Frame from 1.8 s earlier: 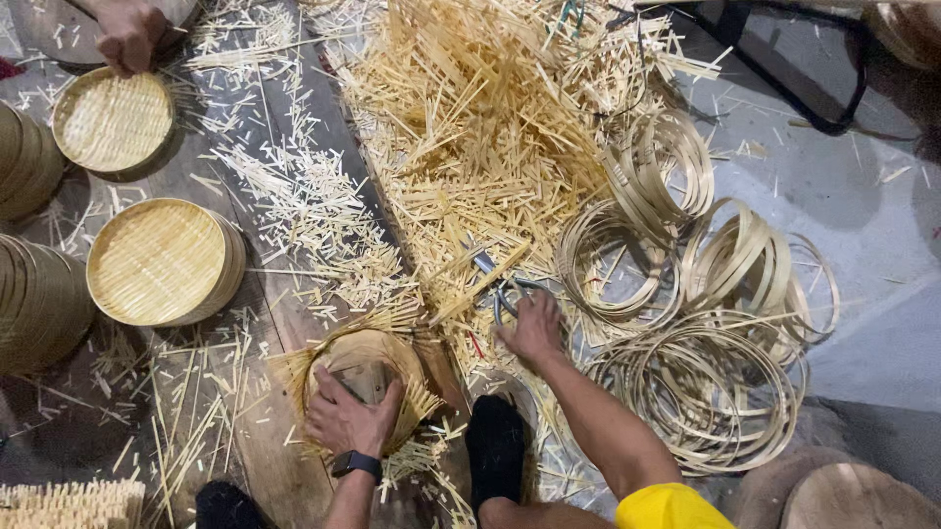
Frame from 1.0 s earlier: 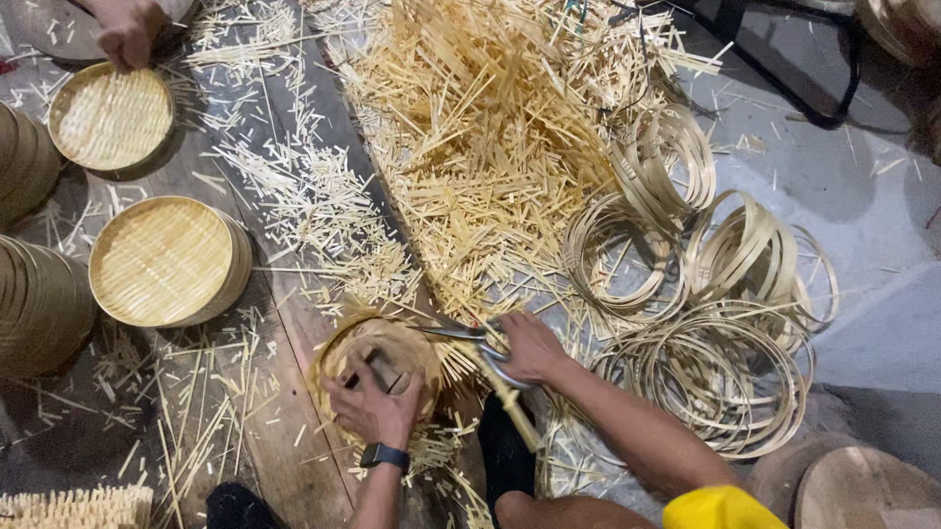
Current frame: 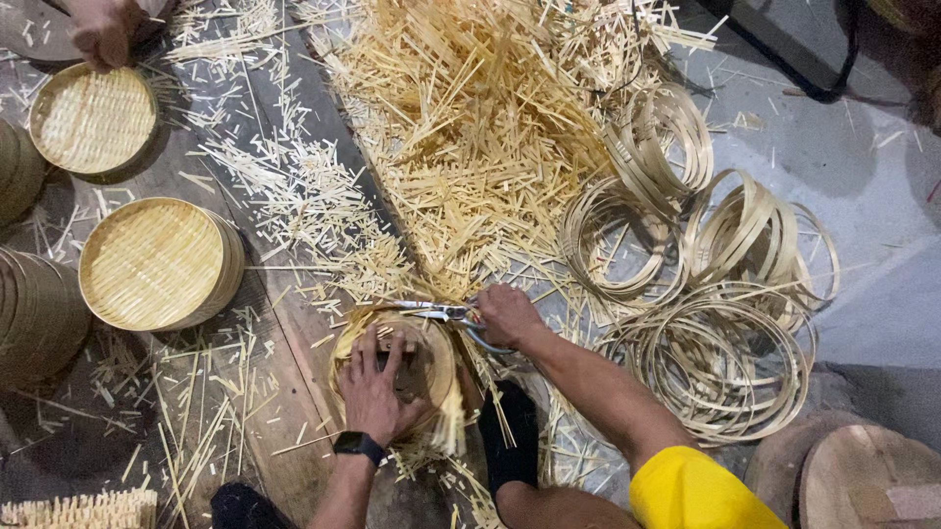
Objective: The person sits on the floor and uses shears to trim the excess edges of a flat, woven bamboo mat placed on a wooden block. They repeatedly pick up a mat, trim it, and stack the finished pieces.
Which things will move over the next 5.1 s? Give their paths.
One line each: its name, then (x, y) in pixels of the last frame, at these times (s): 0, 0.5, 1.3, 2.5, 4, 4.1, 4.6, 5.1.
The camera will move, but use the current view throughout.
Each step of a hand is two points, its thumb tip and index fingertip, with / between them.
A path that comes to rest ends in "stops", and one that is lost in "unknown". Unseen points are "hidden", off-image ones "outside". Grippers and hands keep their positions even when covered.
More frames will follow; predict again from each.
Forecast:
round wooden block with handle: (398, 367) (397, 373) (402, 374) (387, 381) (387, 380) (386, 381) (385, 388) (389, 396)
round woven bamboo tray: (396, 369) (394, 374) (399, 376) (387, 382) (387, 382) (385, 383) (385, 391) (389, 398)
left hand: (435, 407)/(401, 330) (427, 362)/(368, 333) (429, 405)/(407, 339) (428, 406)/(388, 335) (421, 402)/(404, 342) (420, 405)/(411, 349) (415, 394)/(417, 371) (426, 405)/(418, 401)

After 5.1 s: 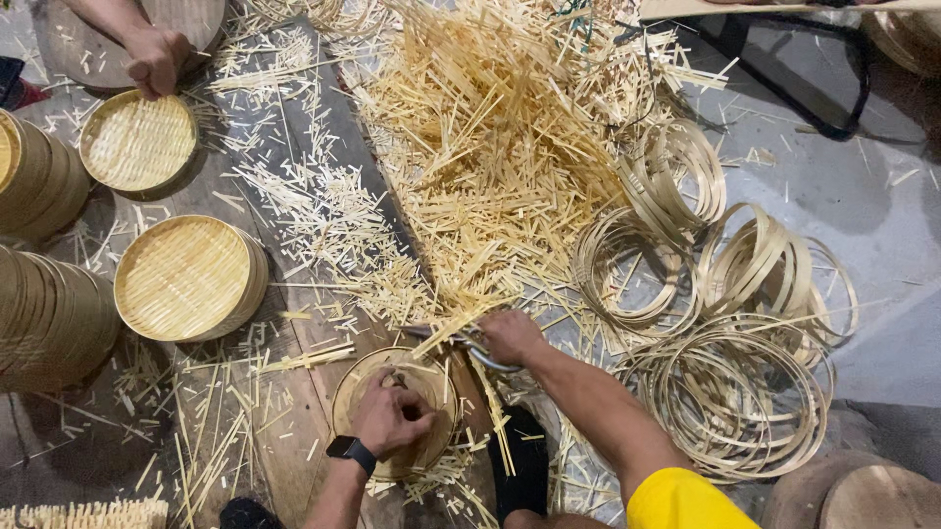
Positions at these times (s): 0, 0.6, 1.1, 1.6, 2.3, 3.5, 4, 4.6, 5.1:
metal shears: (465, 341) (508, 294) stops
round wooden block with handle: (396, 410) (405, 429) (405, 429) (404, 423) (397, 424) (406, 398) (410, 395) (461, 411) (438, 417)
round woven bamboo tray: (396, 411) (408, 426) (408, 426) (405, 421) (399, 424) (388, 394) (393, 392) (342, 432) (349, 351)
left hand: (432, 419)/(424, 416) (391, 359)/(383, 363) (402, 361)/(395, 359) (339, 417)/(341, 422) (374, 469)/(384, 459) (359, 415)/(357, 394) (355, 408)/(357, 388) (377, 410)/(336, 399) (358, 440)/(367, 405)
right hand: (484, 342)/(497, 342) (451, 368)/(454, 367) (441, 384)/(449, 385) (443, 393)/(459, 383) (455, 404)/(462, 406) (397, 418)/(419, 382) (418, 401)/(434, 373) (495, 393)/(470, 382) (487, 397)/(471, 395)

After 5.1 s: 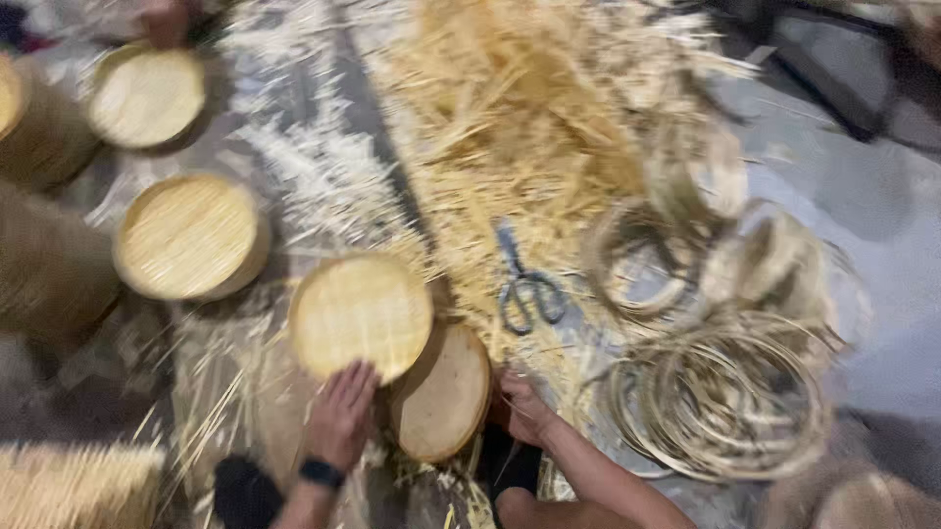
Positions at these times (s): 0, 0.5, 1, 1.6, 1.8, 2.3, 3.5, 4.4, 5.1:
round wooden block with handle: (443, 391) (416, 405) (417, 404) (383, 377) (379, 380) hidden hidden hidden hidden
round woven bamboo tray: (360, 319) (159, 227) (181, 240) (172, 249) stops
woven bamboo mat: hidden hidden hidden hidden hidden (374, 385) (356, 395) stops
left hand: (364, 405)/(375, 373) (197, 300)/(204, 270) (208, 301)/(203, 267) (186, 429)/(156, 384) (196, 449)/(169, 401) (349, 497)/(369, 456) (253, 431)/(221, 427) (386, 388)/(387, 351) (247, 410)/(299, 464)
right hand: (492, 376)/(477, 373) (504, 371)/(475, 394) (488, 371)/(470, 376) (445, 381)/(448, 378) (465, 383)/(462, 391) (459, 346)/(447, 356) (638, 220)/(674, 193) (497, 405)/(484, 388) (315, 470)/(287, 459)

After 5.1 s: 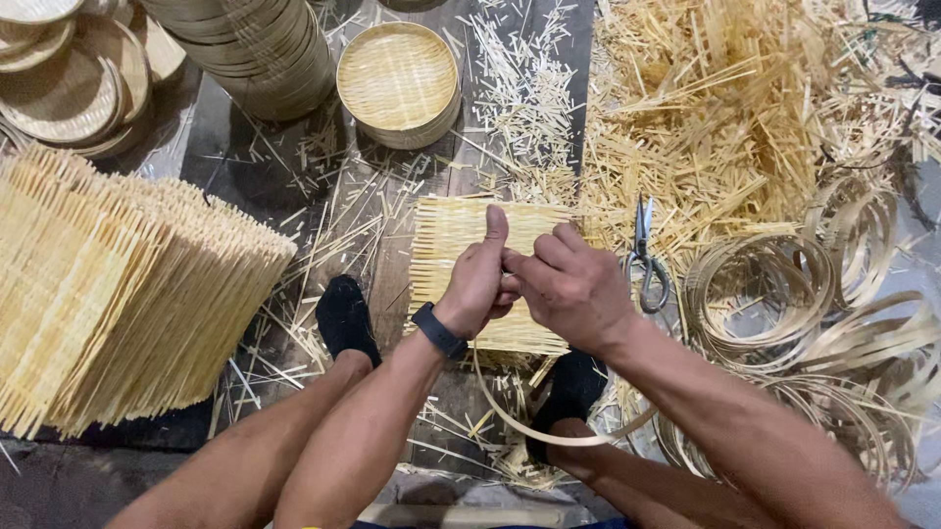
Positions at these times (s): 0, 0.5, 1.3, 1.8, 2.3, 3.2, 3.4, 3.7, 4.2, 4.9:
woven bamboo mat: (490, 275) (490, 275) (490, 275) (490, 275) (490, 275) (492, 278) (503, 272) (508, 265) (495, 273) (526, 281)
thin bamboo hoop: (559, 360) (501, 225) (492, 250) (489, 272) (496, 275) (493, 282) (503, 277) (507, 268) (496, 271) (525, 282)
left hand: (492, 209)/(499, 272) (400, 203)/(421, 214) (427, 229)/(426, 224) (429, 272)/(423, 267) (435, 274)/(428, 270) (457, 259)/(447, 241) (496, 233)/(497, 224) (494, 222)/(495, 225) (491, 222)/(486, 229) (384, 306)/(383, 278)
right hand: (522, 277)/(513, 255) (613, 194)/(576, 209) (557, 246)/(560, 239) (548, 269)/(554, 260) (553, 278)/(557, 270) (485, 319)/(509, 271) (453, 345)/(460, 298) (468, 331)/(472, 280) (521, 227)/(521, 263) (684, 450)/(688, 452)

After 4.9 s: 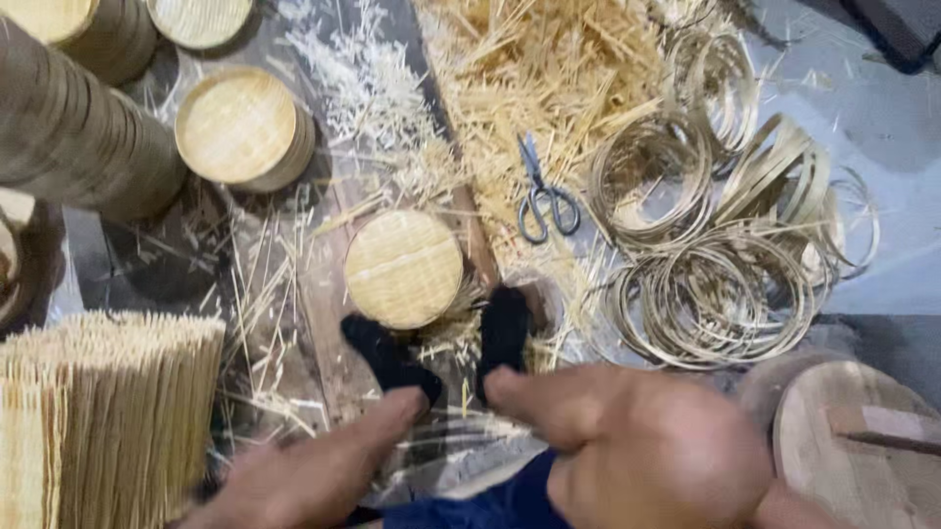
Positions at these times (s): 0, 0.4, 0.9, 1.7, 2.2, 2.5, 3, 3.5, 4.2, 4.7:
metal shears: (541, 191) (541, 191) (541, 191) (541, 191) (543, 199) (548, 214) (511, 247) (510, 240) (498, 235) (516, 239)
round wooden block with handle: hidden hidden hidden (439, 256) (430, 257) (444, 249) (442, 267) (447, 271) (440, 277) (443, 278)
woven bamboo mat: (403, 269) (403, 269) (403, 269) (444, 235) (427, 225) (439, 206) (442, 233) (447, 237) stops
thin bamboo hoop: (403, 270) (403, 270) (403, 270) (445, 238) (427, 227) (440, 208) (442, 236) (447, 238) stops
left hand: (310, 340)/(303, 314) (382, 314)/(366, 295) (321, 383)/(308, 358) (324, 261)/(358, 265) (465, 273)/(416, 218) (471, 273)/(438, 218) (475, 268)/(425, 226) (466, 286)/(445, 227) (475, 271)/(440, 235) (464, 302)/(462, 259)
right hand: (623, 351)/(632, 350) (580, 379)/(588, 388) (587, 366)/(597, 377) (514, 224)/(493, 231) (546, 244)/(566, 223) (546, 258)/(560, 242) (523, 264)/(544, 245) (526, 248)/(542, 245) (521, 249)/(540, 244) (527, 243)/(541, 247)

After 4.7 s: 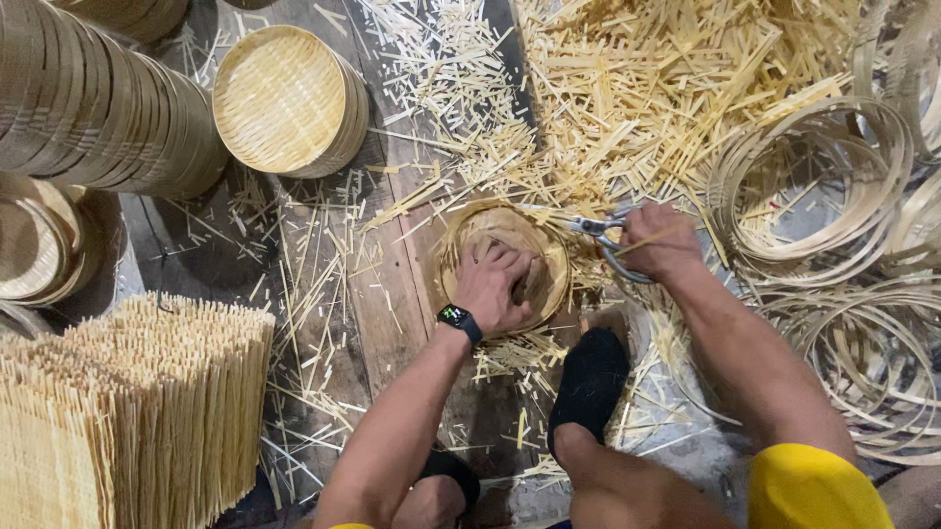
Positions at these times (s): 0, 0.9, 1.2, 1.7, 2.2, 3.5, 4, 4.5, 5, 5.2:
metal shears: (600, 231) (594, 223) (585, 228) (593, 223) (592, 230) (642, 197) stops
round wooden block with handle: (504, 267) (502, 263) (498, 265) (488, 267) (496, 268) (508, 286) (508, 286) (506, 281) (496, 257) (485, 268)
woven bamboo mat: (503, 267) (499, 264) (496, 265) (488, 269) (495, 268) (505, 281) (511, 284) (508, 281) (500, 257) (489, 265)
thin bamboo hoop: (503, 267) (499, 264) (496, 265) (488, 269) (495, 268) (505, 281) (511, 284) (508, 281) (500, 257) (489, 265)
left hand: (525, 308)/(528, 254) (527, 302)/(501, 230) (515, 312)/(516, 236) (521, 271)/(470, 219) (521, 294)/(524, 244) (494, 222)/(489, 219) (489, 218)/(482, 217) (452, 267)/(445, 267) (475, 303)/(481, 306) (448, 299)/(453, 305)
right hand: (613, 232)/(631, 237) (615, 219)/(631, 223) (609, 238)/(624, 232) (617, 231)/(632, 225) (634, 229)/(631, 220) (569, 260)/(575, 249) (562, 253)/(570, 258) (566, 273)/(575, 278) (547, 293)/(551, 299) (543, 283)/(555, 285)

